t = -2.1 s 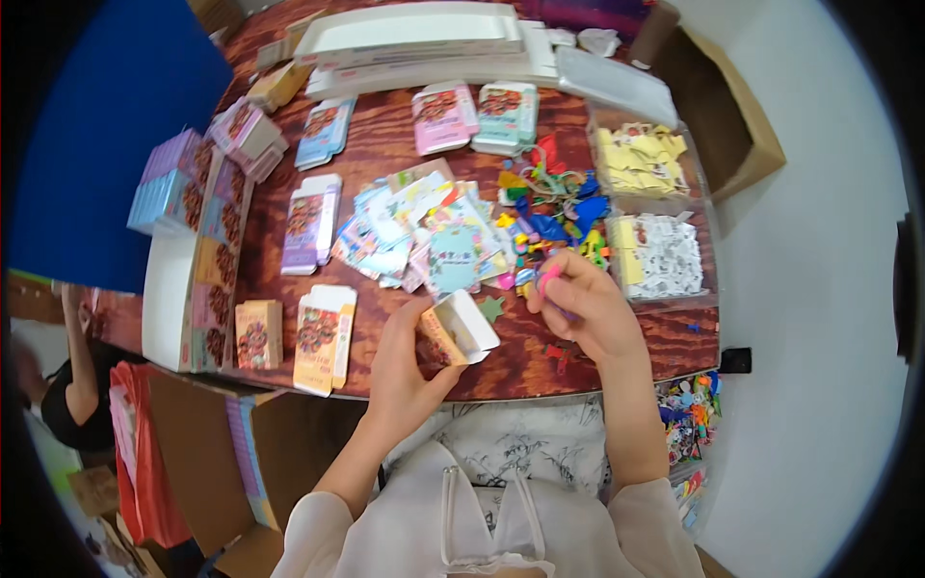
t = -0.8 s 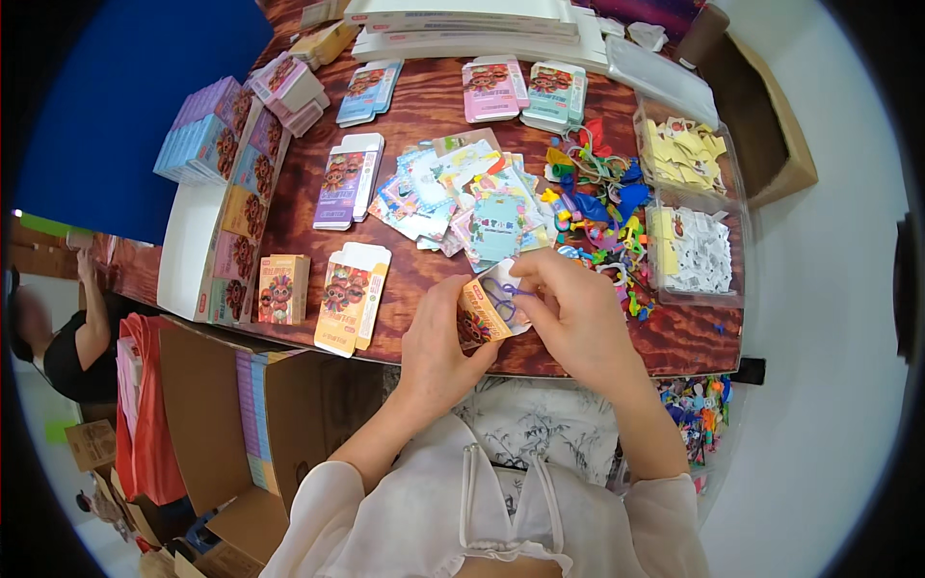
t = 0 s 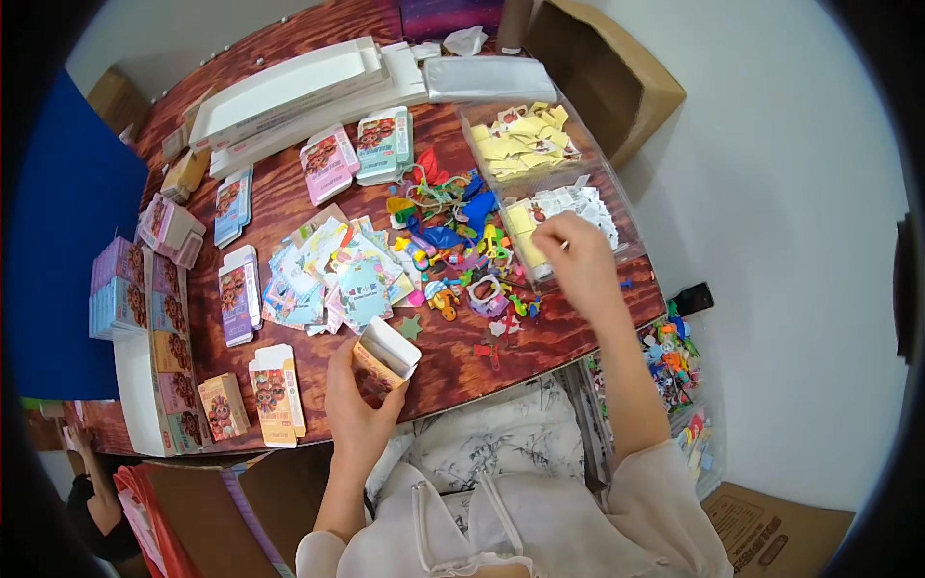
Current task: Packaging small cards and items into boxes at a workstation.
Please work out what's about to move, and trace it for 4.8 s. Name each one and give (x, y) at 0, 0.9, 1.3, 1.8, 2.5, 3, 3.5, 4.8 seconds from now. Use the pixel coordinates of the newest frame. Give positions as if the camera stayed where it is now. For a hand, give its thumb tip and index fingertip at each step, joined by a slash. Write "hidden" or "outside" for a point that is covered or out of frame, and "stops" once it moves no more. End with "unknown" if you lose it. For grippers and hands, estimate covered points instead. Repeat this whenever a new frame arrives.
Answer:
small orange printed box: (384, 355) (392, 348) (393, 356) (399, 358) (406, 365) (413, 365) (411, 366) (382, 384)
small white picture sticker: hidden (611, 197) (590, 203) (582, 209) (583, 189) (589, 195) (588, 198) hidden
left hand: (400, 384)/(358, 343) (415, 381)/(369, 332) (407, 389)/(369, 338) (417, 390)/(379, 338) (426, 394)/(384, 341) (430, 395)/(391, 342) (426, 396)/(386, 345) (399, 401)/(351, 363)
right hand: (540, 244)/(540, 240) (604, 194)/(605, 191) (583, 216)/(582, 211) (576, 225)/(577, 218) (578, 204)/(581, 197) (586, 207)/(590, 203) (586, 211)/(592, 204) (391, 367)/(382, 359)

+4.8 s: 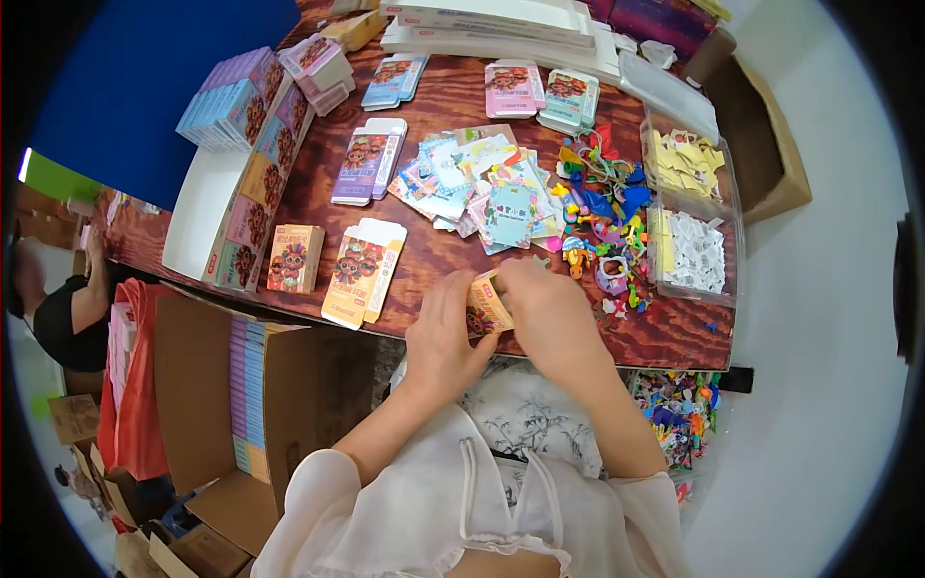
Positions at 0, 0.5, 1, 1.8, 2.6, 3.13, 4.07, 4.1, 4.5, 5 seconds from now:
small orange printed box: (486, 306) (478, 295) (467, 240) (428, 297) (409, 249) (428, 280) (496, 315) (497, 317) (510, 331) (502, 337)
small white picture sticker: hidden (485, 312) hidden hidden (445, 321) (479, 300) hidden hidden hidden hidden
left hand: (489, 331)/(470, 272) (493, 324)/(468, 265) (493, 275)/(451, 226) (443, 327)/(407, 269) (449, 280)/(398, 235) (442, 309)/(403, 254) (489, 337)/(465, 262) (489, 340)/(466, 264) (493, 353)/(494, 281) (491, 353)/(493, 303)
right hand: (511, 293)/(508, 281) (500, 293)/(490, 268) (521, 297)/(532, 294) (474, 309)/(488, 307) (472, 326)/(472, 307) (495, 298)/(500, 301) (535, 297)/(528, 274) (535, 302)/(526, 282) (528, 319)/(527, 312) (527, 326)/(535, 312)

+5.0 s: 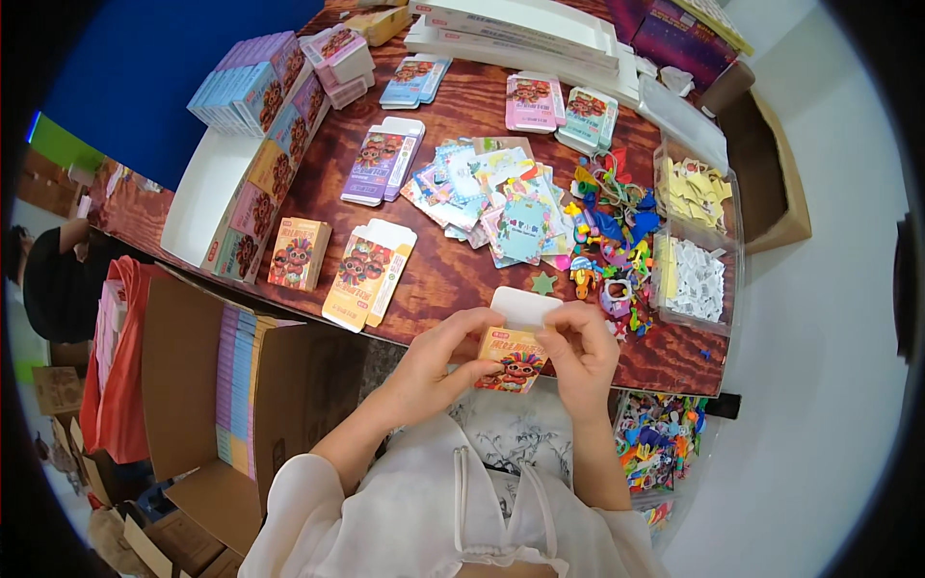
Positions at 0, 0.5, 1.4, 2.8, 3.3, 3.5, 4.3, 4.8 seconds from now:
small orange printed box: (512, 354) (505, 356) (499, 358) (291, 247) (285, 254) stops
small orange printed box: (367, 273) (367, 273) (367, 273) (421, 307) (453, 346) (482, 329) (518, 346) (512, 348)
left hand: (493, 367)/(500, 318) (487, 370)/(486, 299) (488, 355)/(504, 316) (338, 290)/(290, 224) (472, 384)/(479, 350) (493, 356)/(500, 319) (491, 360)/(495, 308) (490, 364)/(492, 315)
right hand: (532, 343)/(542, 330) (526, 339)/(530, 331) (523, 346)/(512, 324) (454, 300)/(467, 281) (464, 348)/(474, 324) (510, 336)/(506, 291) (546, 332)/(555, 305) (541, 341)/(557, 293)

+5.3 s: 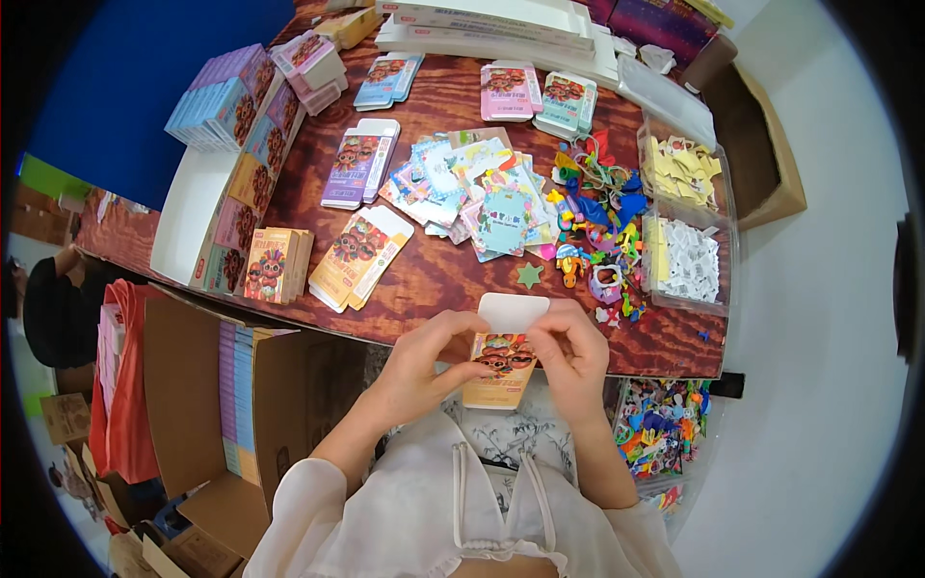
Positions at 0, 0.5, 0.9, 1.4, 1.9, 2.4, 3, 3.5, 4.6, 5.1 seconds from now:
small orange printed box: (503, 355) (499, 366) (501, 366) (497, 367) (447, 300) (443, 289) (445, 293) (528, 307) (513, 319) (507, 332)
gray-green cord: hidden hidden hidden hidden (587, 160) (590, 160) (646, 173) (623, 240) (546, 320) (572, 315)
thin red plastic toy: hidden hidden hidden hidden hidden hidden (610, 199) (578, 257) hidden (545, 313)
left hand: (484, 372)/(484, 327) (486, 375)/(479, 315) (490, 379)/(486, 311) (482, 361)/(498, 306) (472, 344)/(444, 266) (464, 336)/(438, 270) (466, 342)/(443, 274) (529, 371)/(540, 284) (486, 341)/(521, 297) (490, 368)/(521, 296)
right hand: (532, 337)/(529, 322) (518, 341)/(518, 328) (525, 341)/(518, 326) (527, 344)/(521, 322) (507, 299)/(500, 289) (596, 176)/(598, 175) (665, 164)/(655, 164) (638, 219)/(629, 224) (545, 324)/(544, 324) (575, 306)/(571, 312)

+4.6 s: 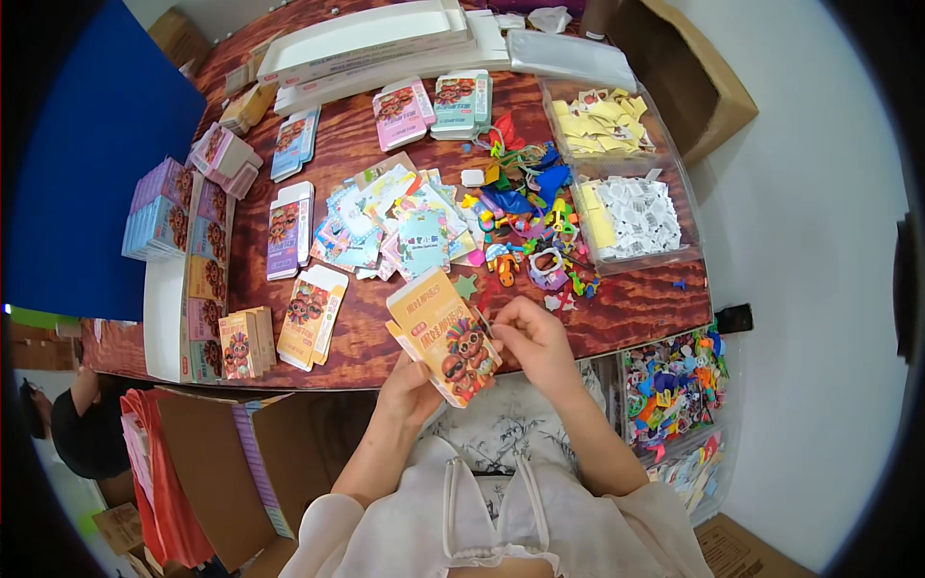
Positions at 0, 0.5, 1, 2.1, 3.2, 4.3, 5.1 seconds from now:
small orange printed box: (445, 338) (443, 352) (399, 344) (390, 325) (451, 339) (402, 328) (384, 326)
gray-green cord: (488, 327) (503, 318) (467, 355) hidden (504, 351) (576, 310) hidden
thin red plastic toy: hidden (496, 316) (452, 340) hidden hidden (499, 299) hidden
small pink toy shovel: (474, 259) (474, 259) (474, 259) (475, 256) (465, 334) (565, 306) hidden
left hand: (421, 368)/(463, 309) (432, 391)/(459, 309) (364, 373)/(416, 310) (412, 371)/(391, 305) (468, 377)/(429, 318) (429, 368)/(389, 307) (410, 367)/(370, 312)
right hand: (498, 327)/(497, 328) (515, 303)/(514, 310) (473, 363)/(479, 364) (480, 264)/(487, 251) (510, 344)/(491, 329) (581, 273)/(576, 278) (437, 243)/(441, 206)

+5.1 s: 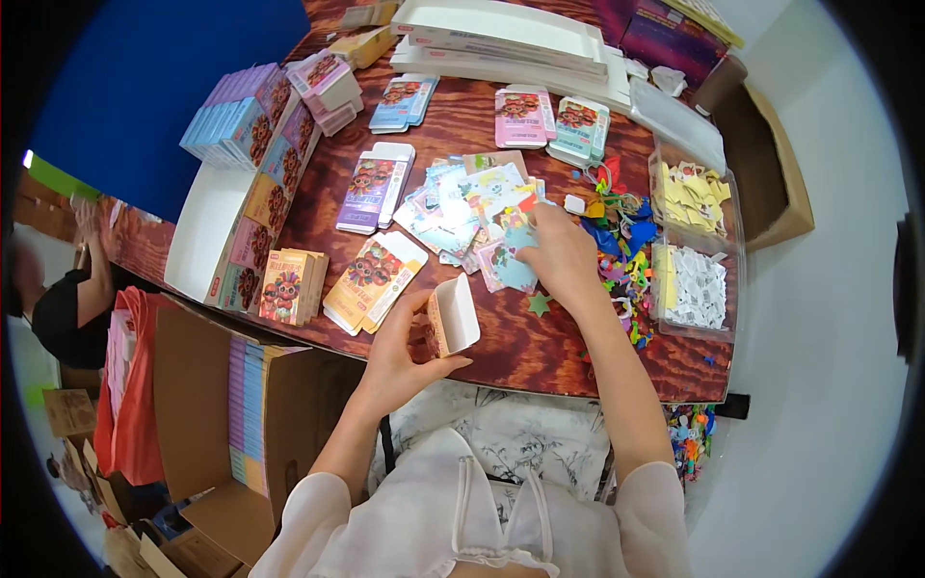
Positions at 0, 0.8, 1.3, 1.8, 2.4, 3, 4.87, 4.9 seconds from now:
small orange printed box: (452, 316) (461, 322) (480, 314) (478, 315) (481, 326) (490, 309) stops
teal illustrated card: (516, 257) (535, 249) (564, 287) (501, 303) (507, 322) (510, 302) hidden hidden
left hand: (466, 363)/(441, 298) (474, 366)/(450, 298) (481, 340)/(459, 283) (480, 346)/(459, 289) (492, 360)/(466, 298) (502, 342)/(476, 285) (493, 352)/(481, 287) (495, 353)/(483, 288)
right hand: (520, 253)/(534, 220) (550, 280)/(554, 267) (598, 301)/(601, 313) (530, 308)/(543, 306) (507, 307)/(507, 299) (531, 297)/(536, 281) (707, 263)/(704, 259) (707, 262)/(702, 255)

